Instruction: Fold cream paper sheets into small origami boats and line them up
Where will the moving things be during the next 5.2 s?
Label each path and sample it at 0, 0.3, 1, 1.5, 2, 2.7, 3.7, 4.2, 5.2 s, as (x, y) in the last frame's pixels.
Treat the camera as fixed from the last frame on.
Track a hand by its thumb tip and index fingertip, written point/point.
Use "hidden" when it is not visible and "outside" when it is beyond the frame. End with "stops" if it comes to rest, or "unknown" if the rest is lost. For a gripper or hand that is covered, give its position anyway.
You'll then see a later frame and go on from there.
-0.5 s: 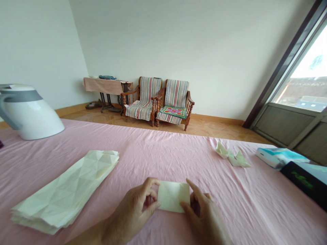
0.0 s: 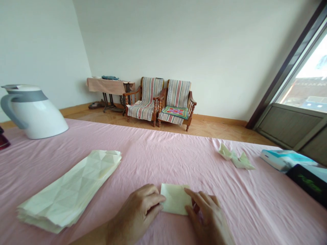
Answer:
left hand: (160, 205)/(169, 207) (160, 206)/(165, 212) (161, 203)/(170, 206) (162, 203)/(169, 207) (157, 198)/(165, 202) (162, 203)/(165, 205) (165, 205)/(172, 208) (162, 207)/(168, 196) (162, 215)/(169, 210)
right hand: (189, 204)/(184, 191) (188, 204)/(183, 193) (188, 203)/(184, 193) (180, 216)/(175, 198) (167, 244)/(162, 207) outside/(163, 212) (164, 237)/(169, 195) (175, 221)/(187, 191) (184, 210)/(181, 188)

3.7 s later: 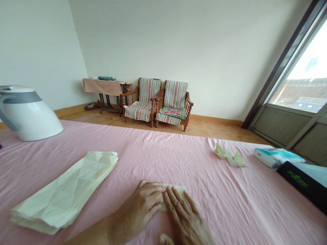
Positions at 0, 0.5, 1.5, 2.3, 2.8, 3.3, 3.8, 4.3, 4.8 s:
folded cream paper sheet: (171, 194) (170, 198) (173, 203) stops
left hand: (161, 204)/(168, 206) (158, 205)/(165, 194) (159, 213)/(165, 208) (155, 212)/(162, 186) (157, 215)/(159, 200) (158, 217)/(159, 207) (158, 214)/(162, 204) (158, 212)/(164, 201) (160, 209)/(165, 204)
right hand: (161, 234)/(165, 194) (171, 218)/(183, 189) (179, 208)/(177, 186) (178, 191)/(182, 199) (177, 194)/(183, 201) (177, 194)/(183, 200) (178, 194)/(181, 199) (178, 194)/(182, 200) (182, 195)/(184, 195)

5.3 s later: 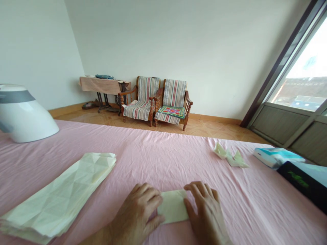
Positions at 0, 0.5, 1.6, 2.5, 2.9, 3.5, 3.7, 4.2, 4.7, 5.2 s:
left hand: (164, 220)/(164, 210) (164, 220)/(163, 211) (164, 220)/(163, 211) (154, 203)/(165, 211) (155, 205)/(166, 210) (154, 204)/(165, 210) (163, 212)/(165, 210) (164, 223)/(165, 210) (162, 219)/(163, 210) (161, 221)/(165, 208)
right hand: (189, 198)/(183, 193) (166, 226)/(171, 194) outside/(179, 211) outside/(158, 215) outside/(154, 223) outside/(151, 230) outside/(156, 233) outside/(179, 218) (160, 244)/(163, 202) (172, 225)/(179, 193)

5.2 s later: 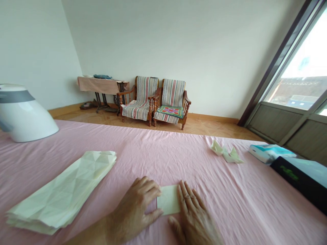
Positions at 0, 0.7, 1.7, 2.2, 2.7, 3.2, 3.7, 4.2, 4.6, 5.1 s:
folded cream paper sheet: (170, 200) (171, 200) (174, 208) (171, 199) (172, 199) (173, 199) (173, 199) (173, 199) (173, 198) (174, 196)
left hand: (161, 213)/(164, 200) (163, 208)/(166, 187) (164, 223)/(170, 219) (164, 219)/(171, 216) (171, 230)/(176, 231) (175, 230)/(179, 236) (175, 233)/(178, 235) (174, 234)/(180, 231) (176, 234)/(184, 226) (177, 235)/(185, 231)
right hand: (171, 216)/(177, 186) (180, 208)/(181, 182) (186, 203)/(179, 204) (180, 218)/(175, 218) (181, 216)/(180, 219) (185, 206)/(186, 210) (183, 201)/(186, 206) (184, 202)/(183, 203) (185, 200)/(184, 201) (196, 191)/(190, 185)

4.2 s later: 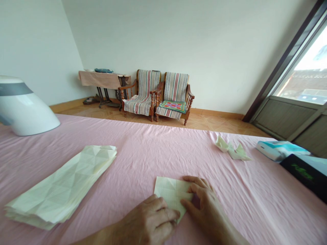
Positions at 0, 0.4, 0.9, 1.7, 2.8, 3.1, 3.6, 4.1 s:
left hand: (176, 234)/(182, 231) (178, 235)/(186, 226) (179, 237)/(187, 232) (174, 234)/(179, 236) (172, 212)/(173, 218) (172, 211)/(171, 210) stops
right hand: (186, 200)/(185, 200) (188, 197)/(186, 199) (199, 188)/(193, 183) (183, 234)/(179, 213) (191, 229)/(180, 218) (192, 231)/(180, 219) (190, 226)/(176, 221) (188, 230)/(176, 217)

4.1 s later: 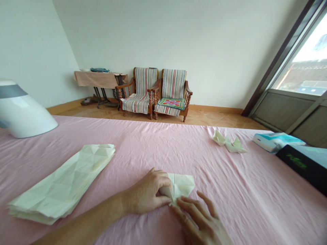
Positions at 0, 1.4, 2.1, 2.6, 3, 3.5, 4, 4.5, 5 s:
left hand: (169, 202)/(166, 202) (168, 188)/(168, 187) (169, 189)/(171, 189) (170, 187)/(171, 190) (172, 191)/(173, 196) (174, 203)/(173, 191) (169, 200)/(173, 201) (168, 202)/(176, 202) (160, 220)/(177, 206)
right hand: (184, 219)/(173, 208) (181, 215)/(173, 213) (183, 215)/(173, 212) (182, 214)/(174, 213) (183, 217)/(173, 214) (182, 222)/(170, 217) (187, 219)/(173, 215) (189, 221)/(173, 215) (190, 219)/(176, 215)

